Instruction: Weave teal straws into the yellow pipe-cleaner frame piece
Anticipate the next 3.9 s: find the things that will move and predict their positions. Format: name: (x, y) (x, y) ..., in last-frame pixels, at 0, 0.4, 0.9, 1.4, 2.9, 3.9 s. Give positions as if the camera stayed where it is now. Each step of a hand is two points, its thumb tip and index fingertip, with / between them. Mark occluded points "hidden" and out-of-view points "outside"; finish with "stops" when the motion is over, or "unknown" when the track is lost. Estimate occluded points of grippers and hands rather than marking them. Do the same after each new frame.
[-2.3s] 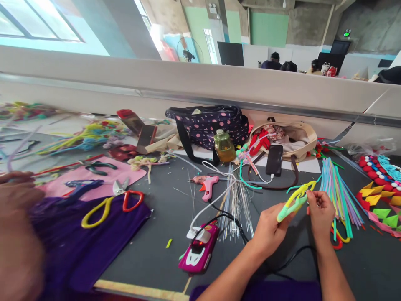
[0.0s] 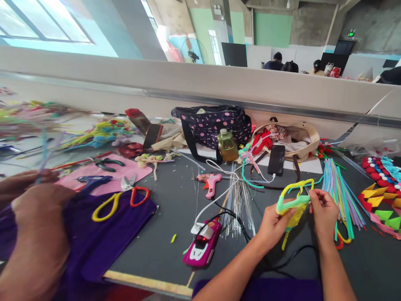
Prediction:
yellow pipe-cleaner frame with teal weaving: (295, 208) (297, 211) (292, 211) (288, 205) (285, 204) (285, 211)
left hand: (295, 211)/(299, 203) (297, 212)/(301, 206) (289, 201)/(295, 202) (285, 196)/(290, 195) (279, 193)/(282, 192) (283, 195)/(283, 197)
right hand: (311, 192)/(312, 192) (314, 193)/(315, 194) (318, 197)/(320, 205) (318, 191)/(314, 194) (294, 197)/(293, 193) (291, 200)/(290, 196)

